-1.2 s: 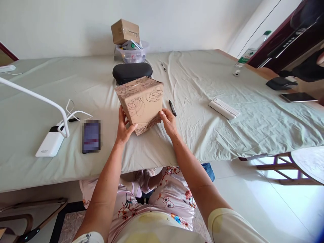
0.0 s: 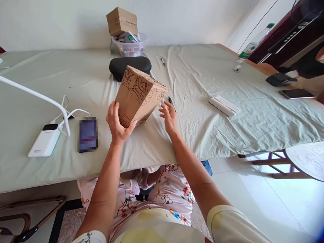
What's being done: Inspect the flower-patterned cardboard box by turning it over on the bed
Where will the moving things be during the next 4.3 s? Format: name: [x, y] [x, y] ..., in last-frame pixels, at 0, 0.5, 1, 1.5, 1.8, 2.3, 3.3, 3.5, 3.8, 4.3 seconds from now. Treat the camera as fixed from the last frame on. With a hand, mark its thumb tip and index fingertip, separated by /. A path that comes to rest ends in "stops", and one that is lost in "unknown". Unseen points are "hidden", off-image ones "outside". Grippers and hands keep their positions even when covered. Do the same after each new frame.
flower-patterned cardboard box: [140, 95] [143, 95] [136, 99] [132, 102] [132, 102] [139, 106] [139, 100] [138, 99] [136, 99] [132, 98]
left hand: [137, 122]/[118, 103] [138, 122]/[128, 106] [130, 118]/[109, 103] [126, 115]/[107, 105] [125, 115]/[103, 103] [131, 118]/[119, 106] [140, 121]/[135, 107] [141, 120]/[135, 107] [138, 119]/[131, 109] [120, 113]/[115, 110]
right hand: [164, 105]/[162, 102] [168, 108]/[175, 93] [169, 105]/[169, 96] [166, 105]/[160, 103] [166, 106]/[158, 107] [163, 110]/[166, 97] [144, 124]/[140, 112] [151, 117]/[149, 105] [159, 108]/[158, 103] [154, 111]/[154, 108]

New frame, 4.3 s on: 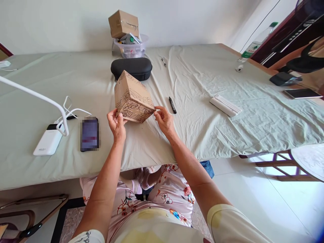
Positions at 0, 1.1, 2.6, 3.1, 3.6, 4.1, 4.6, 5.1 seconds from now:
flower-patterned cardboard box: [133, 99] [139, 101] [139, 101] [140, 101] [141, 102] [139, 102] [141, 101] [144, 100]
left hand: [121, 113]/[116, 110] [125, 121]/[126, 122] [126, 123]/[127, 124] [130, 119]/[127, 124] [132, 119]/[128, 125] [128, 119]/[127, 121] [136, 117]/[129, 108] [138, 119]/[137, 111]
right hand: [155, 111]/[154, 108] [150, 120]/[154, 118] [154, 118]/[156, 118] [152, 118]/[158, 119] [150, 115]/[159, 118] [144, 122]/[151, 124] [148, 120]/[145, 114] [140, 123]/[138, 111]

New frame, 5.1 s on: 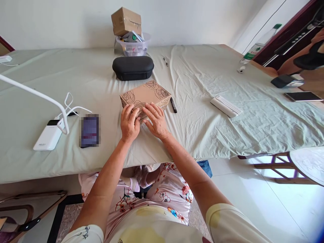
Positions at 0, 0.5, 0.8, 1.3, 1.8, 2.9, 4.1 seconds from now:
flower-patterned cardboard box: [145, 99] [144, 101] stops
left hand: [139, 116]/[138, 109] [133, 115]/[135, 109] [129, 113]/[122, 103] [130, 116]/[123, 107] [132, 116]/[122, 106] [129, 114]/[124, 106] [128, 114]/[127, 106]
right hand: [141, 121]/[139, 109] [158, 110]/[162, 97] [156, 114]/[163, 96] [155, 116]/[166, 97] [157, 112]/[170, 95] [169, 107]/[166, 102] [155, 113]/[150, 103]

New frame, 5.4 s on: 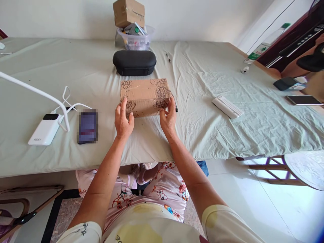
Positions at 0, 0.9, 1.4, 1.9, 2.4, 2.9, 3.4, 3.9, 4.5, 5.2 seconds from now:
flower-patterned cardboard box: [145, 97] [142, 96] [143, 101] [143, 98] [141, 99] [140, 97] [133, 99] [134, 98] [136, 98] [136, 96]
left hand: [133, 111]/[125, 99] [128, 110]/[122, 106] [123, 109]/[118, 103] [140, 115]/[140, 106] [132, 112]/[132, 106] [130, 111]/[126, 102] [133, 111]/[121, 100] [142, 116]/[134, 104] [142, 115]/[136, 105] [133, 113]/[128, 102]
right hand: [161, 109]/[171, 95] [158, 110]/[164, 99] [165, 106]/[168, 98] [143, 117]/[139, 106] [161, 110]/[159, 100] [157, 113]/[160, 98] [148, 115]/[152, 101] [145, 117]/[146, 104] [153, 111]/[161, 98] [155, 108]/[156, 102]

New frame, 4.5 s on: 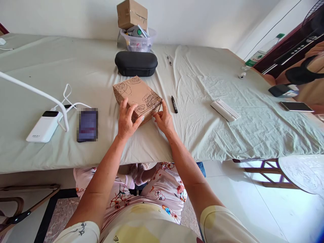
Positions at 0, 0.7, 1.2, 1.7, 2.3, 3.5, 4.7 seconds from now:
flower-patterned cardboard box: [137, 99] [138, 96] [147, 94] [143, 94] [137, 93] [152, 102] [141, 104]
left hand: [142, 115]/[137, 105] [134, 112]/[129, 102] [135, 113]/[133, 109] [135, 114]/[131, 109] [140, 118]/[117, 99] [141, 123]/[128, 98] [126, 110]/[116, 96]
right hand: [153, 112]/[161, 99] [156, 109]/[157, 103] [158, 109]/[161, 98] [150, 119]/[151, 120] [140, 127]/[137, 123] [169, 103]/[176, 97] [164, 107]/[163, 101]

